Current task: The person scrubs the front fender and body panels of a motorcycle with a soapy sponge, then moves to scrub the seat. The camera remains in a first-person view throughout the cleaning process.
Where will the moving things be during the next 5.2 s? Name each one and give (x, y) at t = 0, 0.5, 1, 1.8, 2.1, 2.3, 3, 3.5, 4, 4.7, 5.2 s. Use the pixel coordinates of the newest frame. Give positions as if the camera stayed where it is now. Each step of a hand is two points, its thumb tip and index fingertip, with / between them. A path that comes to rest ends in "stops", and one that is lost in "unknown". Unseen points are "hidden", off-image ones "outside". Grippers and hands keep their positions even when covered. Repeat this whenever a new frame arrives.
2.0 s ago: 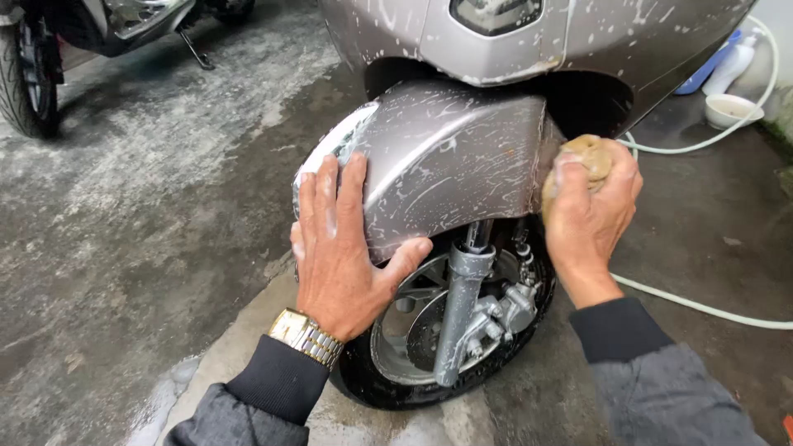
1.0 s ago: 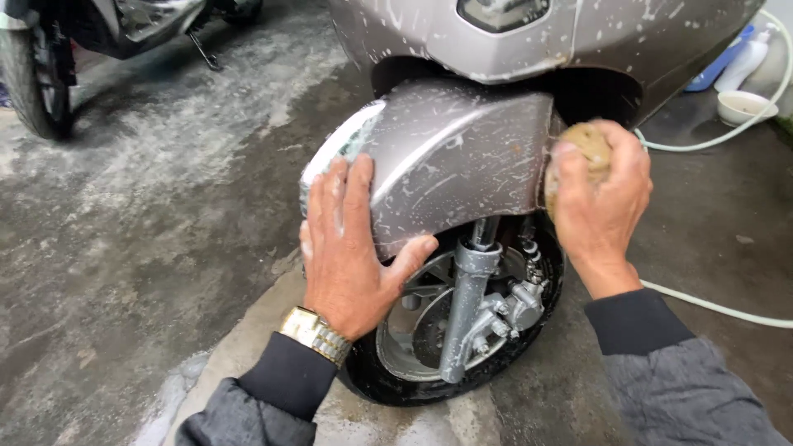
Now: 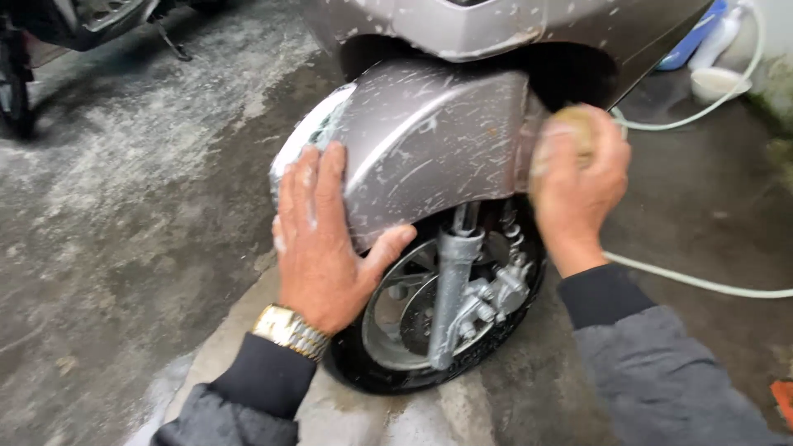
soapy yellow-brown sponge: (565, 144) (545, 137) (553, 136) (572, 157) (575, 155) (568, 153) (571, 151) (522, 138) (420, 166) (324, 160) (330, 179)
left hand: (409, 232)/(333, 149) (404, 237)/(333, 155) (403, 235)/(333, 150) (407, 232)/(335, 148) (407, 234)/(335, 151) (406, 234)/(331, 150) (404, 233)/(330, 150) (403, 234)/(333, 150) (326, 192)/(331, 147) (221, 187)/(273, 159) (277, 191)/(208, 111)
right hand: (566, 137)/(584, 114) (537, 123)/(557, 95) (545, 120)/(581, 96) (571, 135)/(592, 132) (565, 133)/(585, 125) (556, 134)/(576, 121) (563, 131)/(571, 124) (508, 128)/(549, 94) (388, 182)/(408, 142) (319, 222)/(300, 189) (307, 227)/(296, 151)

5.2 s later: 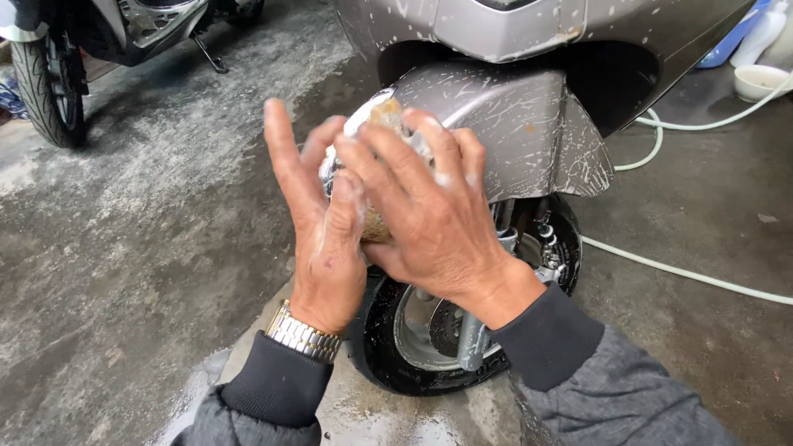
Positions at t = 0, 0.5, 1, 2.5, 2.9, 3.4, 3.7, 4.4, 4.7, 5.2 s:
soapy yellow-brown sponge: (378, 173) (426, 148) (453, 152) (563, 127) (572, 124) (472, 142) (424, 164) (374, 190) (345, 200) (369, 152)
left hand: (340, 181)/(272, 109) (312, 186)/(316, 147) (368, 201)/(363, 164) (402, 209)/(363, 165) (396, 213)/(360, 167) (389, 216)/(359, 168) (369, 213)/(349, 164) (305, 194)/(330, 163) (236, 188)/(290, 158) (237, 182)/(289, 155)
right hand: (353, 220)/(349, 146) (396, 171)/(403, 150) (420, 170)/(450, 118) (545, 121)/(604, 85) (548, 114)/(599, 85) (436, 154)/(488, 86) (376, 209)/(387, 146) (363, 194)/(362, 164) (335, 197)/(320, 183) (341, 175)/(311, 141)

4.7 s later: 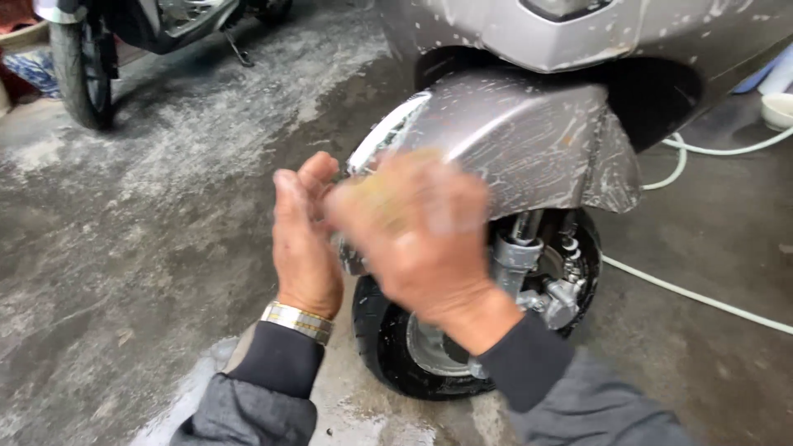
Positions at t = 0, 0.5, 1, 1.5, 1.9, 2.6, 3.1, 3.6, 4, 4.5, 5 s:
soapy yellow-brown sponge: (384, 201) (411, 155) (405, 161) (439, 142) (397, 129) (346, 216) (361, 184) (409, 157) (425, 159) (408, 193) (361, 227)
left hand: (277, 181)/(326, 155) (279, 175)/(325, 153) (445, 185)/(442, 116) (465, 147)/(425, 88) (421, 130)/(402, 101) (349, 217)/(326, 216) (366, 191)/(348, 155) (438, 162)/(403, 93) (472, 185)/(442, 110) (431, 193)/(415, 169) (367, 211)/(352, 202)
right hand: (375, 196)/(362, 182) (379, 176)/(356, 140) (399, 189)/(429, 101) (465, 185)/(492, 123) (453, 209)/(516, 108) (438, 236)/(498, 102) (436, 236)/(494, 102) (435, 233)/(491, 101) (444, 234)/(491, 100) (457, 253)/(484, 106) (458, 256)/(480, 107)

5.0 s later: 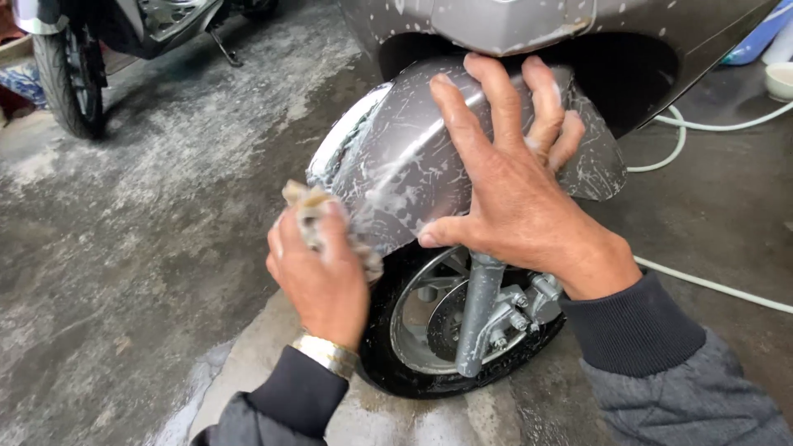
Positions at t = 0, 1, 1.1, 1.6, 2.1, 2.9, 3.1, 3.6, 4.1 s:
soapy yellow-brown sponge: (325, 225) (409, 158) (393, 167) (442, 155) (494, 133) (547, 132) (606, 138) (602, 156) (608, 156)
left hand: (327, 208)/(315, 200) (436, 204)/(341, 69) (408, 198)/(315, 65) (436, 191)/(385, 124) (422, 212)/(380, 131) (406, 216)/(374, 153) (419, 220)/(375, 154) (428, 230)/(369, 156) (433, 239)/(371, 160)
right hand: (424, 251)/(432, 93) (404, 226)/(424, 80) (396, 215)/(399, 98) (422, 178)/(489, 113) (435, 138)/(476, 76) (527, 115)/(594, 54) (594, 121)/(649, 84) (594, 144)/(645, 108) (601, 139)/(657, 113)

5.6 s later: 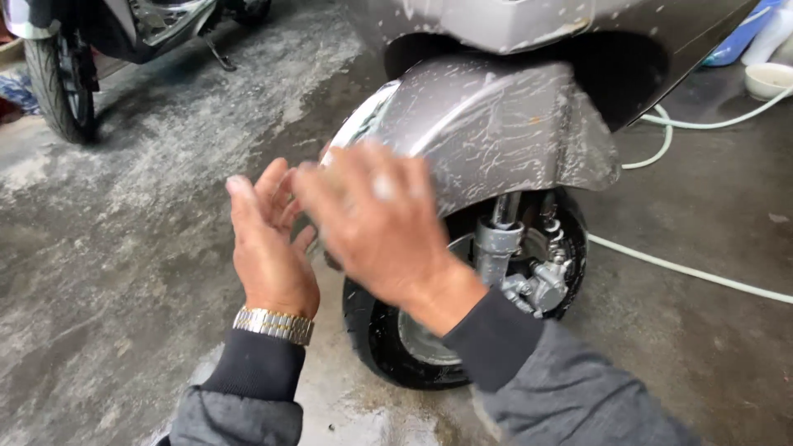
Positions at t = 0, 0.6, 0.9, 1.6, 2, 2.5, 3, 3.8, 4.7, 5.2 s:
soapy yellow-brown sponge: (353, 192) (484, 159) (582, 134) (601, 137) (587, 105) (465, 96) (524, 121) (607, 149) (604, 121) (485, 144)
left hand: (233, 185)/(287, 162) (351, 196)/(317, 156) (412, 229)/(360, 161) (421, 215)/(365, 160) (424, 217)/(366, 160) (380, 204)/(343, 163) (374, 208)/(345, 162) (399, 212)/(356, 165) (409, 216)/(355, 168) (394, 213)/(358, 168)
right hand: (331, 193)/(315, 167) (435, 183)/(461, 146) (559, 123)/(611, 84) (593, 122)/(640, 95) (551, 91)/(627, 61) (410, 105)/(461, 59) (475, 134)/(535, 80) (594, 138)/(650, 113) (591, 108)/(646, 82) (439, 162)/(470, 120)

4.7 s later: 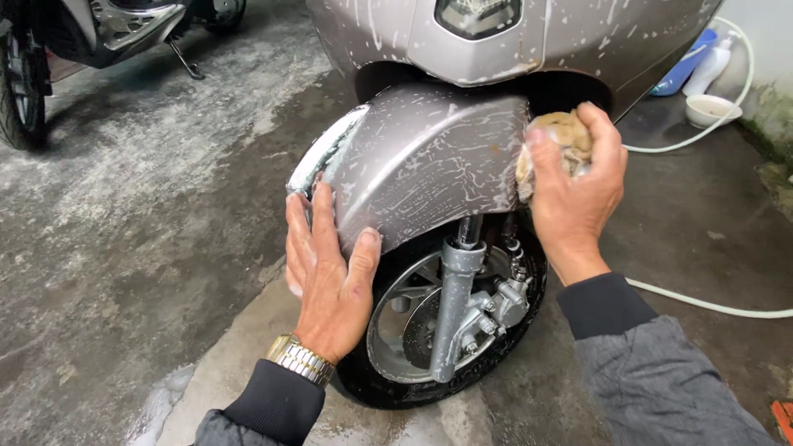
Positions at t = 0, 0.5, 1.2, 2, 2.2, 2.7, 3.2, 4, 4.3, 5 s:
soapy yellow-brown sponge: (555, 149) (445, 168) (416, 138) (334, 200) (354, 189) (357, 154) (311, 212) (297, 235) (340, 219) (352, 189)
left hand: (373, 236)/(321, 187) (359, 233)/(324, 187) (327, 222)/(309, 178) (362, 218)/(353, 142) (376, 194)/(323, 133) (378, 152)/(350, 92) (323, 198)/(300, 172) (309, 218)/(291, 212) (356, 204)/(325, 176) (390, 195)/(377, 154)
right hand: (543, 136)/(590, 115) (402, 184)/(430, 146) (363, 142)/(403, 86) (327, 227)/(307, 120) (381, 220)/(364, 118) (407, 223)/(410, 127) (417, 224)/(440, 121) (405, 221)/(427, 126) stops

